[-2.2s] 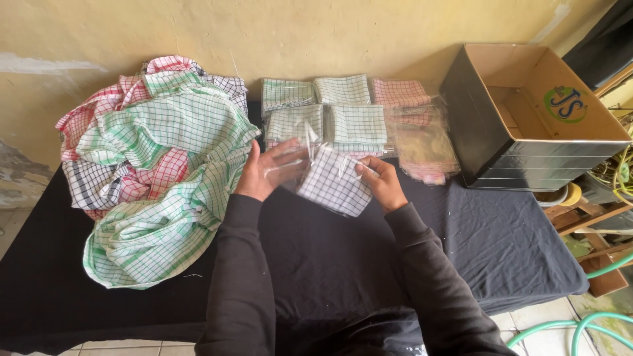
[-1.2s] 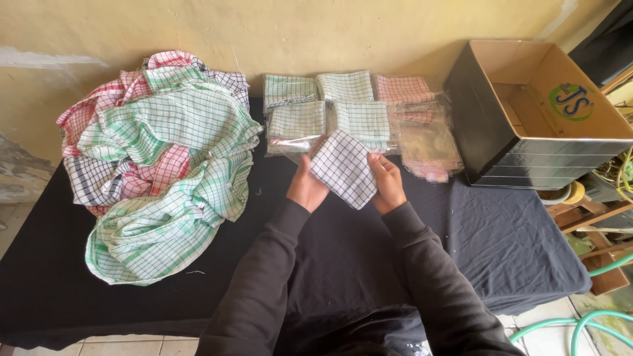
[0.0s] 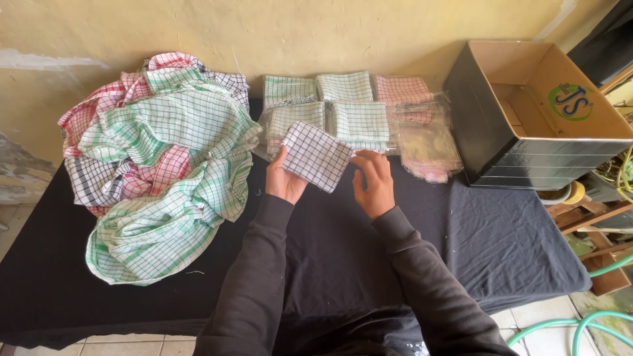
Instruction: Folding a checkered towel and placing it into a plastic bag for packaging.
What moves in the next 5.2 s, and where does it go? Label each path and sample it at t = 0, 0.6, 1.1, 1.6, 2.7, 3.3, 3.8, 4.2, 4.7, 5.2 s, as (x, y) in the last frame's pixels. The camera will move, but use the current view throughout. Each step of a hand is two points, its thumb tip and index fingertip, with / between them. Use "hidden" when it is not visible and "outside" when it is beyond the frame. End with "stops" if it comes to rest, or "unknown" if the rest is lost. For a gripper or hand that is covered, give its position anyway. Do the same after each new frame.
black-and-white checkered towel: (316, 156) (313, 159) (309, 158) (304, 159) (302, 162) (299, 161) (302, 161) (318, 156) (336, 136) (329, 151)
clear plastic bag: (309, 153) (307, 157) (305, 157) (300, 157) (299, 161) (297, 161) (300, 162) (318, 159) (338, 138) (330, 153)
left hand: (286, 144)/(296, 135) (280, 141)/(301, 134) (283, 143)/(307, 133) (285, 148)/(302, 137) (280, 141)/(308, 127) (283, 139)/(310, 126) (290, 139)/(315, 129) (304, 141)/(328, 133) (322, 154)/(322, 156) (310, 148)/(305, 143)
right hand: (360, 171)/(351, 159) (343, 176)/(332, 167) (337, 177)/(323, 168) (329, 179)/(317, 170) (328, 179)/(314, 170) (329, 191)/(316, 172) (332, 180)/(317, 166) (343, 174)/(329, 154) (352, 163)/(347, 150) (356, 170)/(342, 163)

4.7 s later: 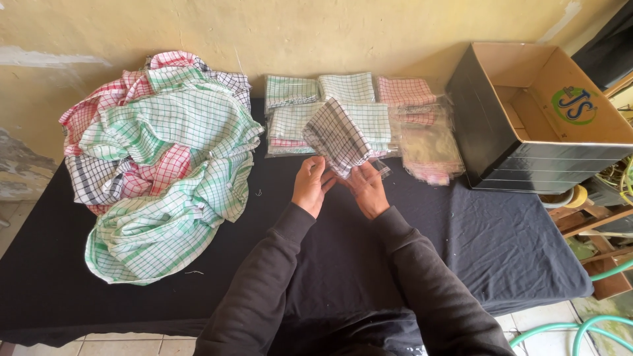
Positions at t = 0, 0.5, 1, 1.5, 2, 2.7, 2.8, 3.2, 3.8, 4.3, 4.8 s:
black-and-white checkered towel: (337, 137) (330, 152) (330, 156) (334, 162) (338, 160) (345, 157) (345, 154) (341, 158) (340, 167) (342, 178) (340, 158)
clear plastic bag: (338, 139) (331, 154) (328, 156) (337, 165) (341, 162) (347, 161) (347, 158) (344, 161) (345, 170) (348, 178) (343, 154)
left hand: (323, 156)/(322, 157) (310, 150)/(305, 143) (305, 146)/(304, 134) (331, 161)/(322, 145) (294, 145)/(315, 136) (341, 176)/(335, 168) (336, 176)/(328, 167) (317, 158)/(305, 140) (304, 149)/(313, 155) (328, 170)/(326, 165) (330, 163)/(324, 146)
right hand: (353, 165)/(348, 151) (356, 172)/(342, 165) (350, 172)/(353, 183) (349, 170)/(343, 175) (355, 166)/(351, 159) (362, 177)/(360, 174) (363, 174)/(360, 171) (354, 158)/(346, 155) (358, 167)/(354, 162) (376, 166)/(373, 168) (384, 155)/(370, 145)

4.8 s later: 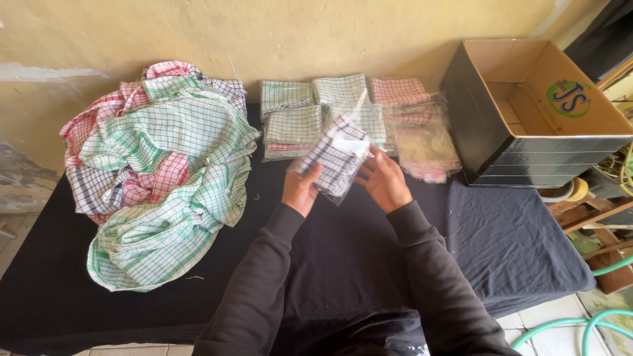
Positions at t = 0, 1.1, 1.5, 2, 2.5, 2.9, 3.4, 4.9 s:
black-and-white checkered towel: (335, 158) (340, 187) (341, 184) (340, 169) (340, 180) (331, 176) (316, 160) (294, 114)
clear plastic bag: (338, 153) (341, 178) (341, 179) (340, 168) (340, 179) (332, 177) (315, 161) (294, 115)
left hand: (326, 163)/(320, 147) (320, 161)/(324, 157) (325, 159)/(326, 155) (332, 164)/(334, 162) (333, 166)/(336, 157) (317, 164)/(312, 154) (275, 144)/(287, 139) (290, 167)/(290, 167)
right hand: (378, 153)/(365, 144) (365, 152)/(358, 152) (366, 155)/(365, 154) (366, 159)/(347, 150) (357, 178)/(360, 149) (367, 166)/(364, 143) (347, 162)/(348, 154) (361, 176)/(356, 170)

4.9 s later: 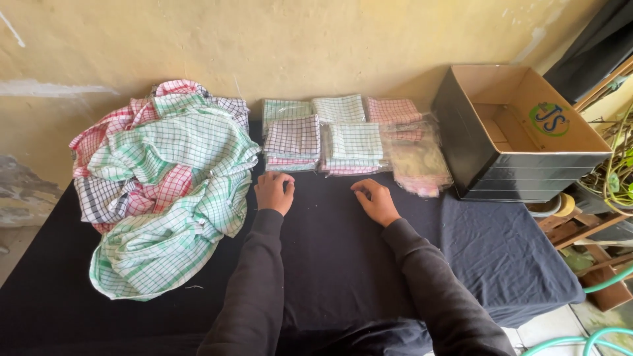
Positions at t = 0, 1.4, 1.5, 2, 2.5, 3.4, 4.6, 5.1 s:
green-and-white checkered towel: (182, 145) (201, 143) (208, 152) (243, 177) (245, 177) (294, 165) (336, 191) (341, 241)
left hand: (290, 184)/(290, 184) (258, 112)/(255, 71) (280, 129)/(285, 94) (334, 188)/(330, 191) (332, 189)/(333, 186) (296, 181)/(295, 174) (262, 160)/(261, 163) (250, 161)/(253, 152)
right hand: (358, 192)/(353, 187) (357, 194)/(353, 191) (357, 195)/(352, 192) (360, 193)/(354, 190) (336, 210)/(334, 185) (384, 173)/(380, 175) (457, 183)/(448, 185) (456, 170)/(447, 160)

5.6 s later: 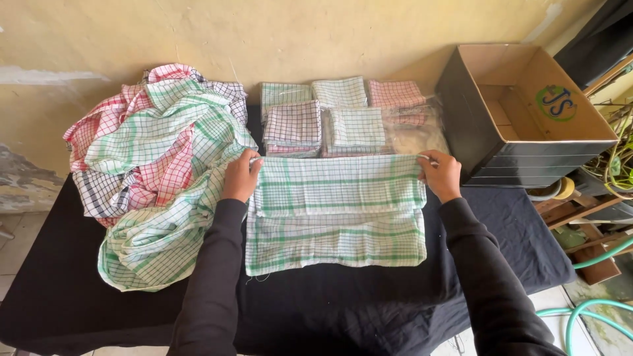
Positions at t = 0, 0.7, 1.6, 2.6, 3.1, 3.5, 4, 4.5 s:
left hand: (260, 162)/(258, 160) (276, 233)/(261, 196) (261, 252)/(249, 234) (268, 177)/(255, 158) (263, 174)/(252, 156) (259, 170)/(248, 158) (261, 171)/(265, 165) (257, 174)/(263, 165)
right hand: (421, 161)/(419, 156) (413, 232)/(429, 209) (431, 255)/(432, 234) (410, 179)/(415, 176) (411, 177)/(416, 178) (418, 176)/(424, 172) (417, 182)/(407, 181) (408, 187)/(407, 175)

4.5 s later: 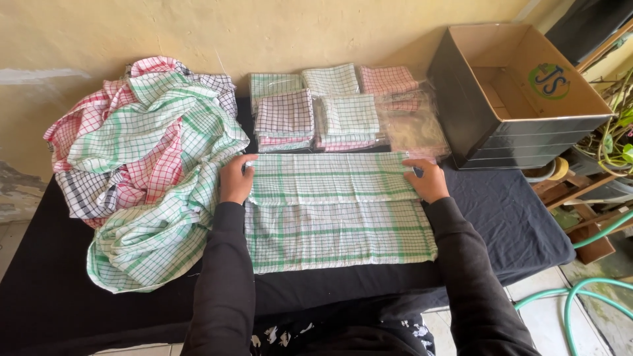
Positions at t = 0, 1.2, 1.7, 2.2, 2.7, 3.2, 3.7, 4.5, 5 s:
green-and-white checkered towel: (336, 210) (335, 209) (334, 209) (334, 209) (332, 205) (333, 188) (331, 183) stops
left hand: (251, 167)/(256, 157) (296, 186)/(283, 163) (280, 243)/(284, 231) (251, 273)/(254, 265) (251, 260)/(251, 258) (252, 174)/(251, 173) (252, 168)/(250, 166) (260, 168)/(252, 154) (258, 169)/(251, 165)
right hand: (405, 174)/(403, 162) (375, 182)/(373, 161) (398, 216)/(395, 201) (430, 258)/(423, 252) (435, 232)/(428, 224) (414, 171)/(412, 163) (405, 160)/(407, 156) (402, 162)/(405, 156) (401, 164)/(402, 158)

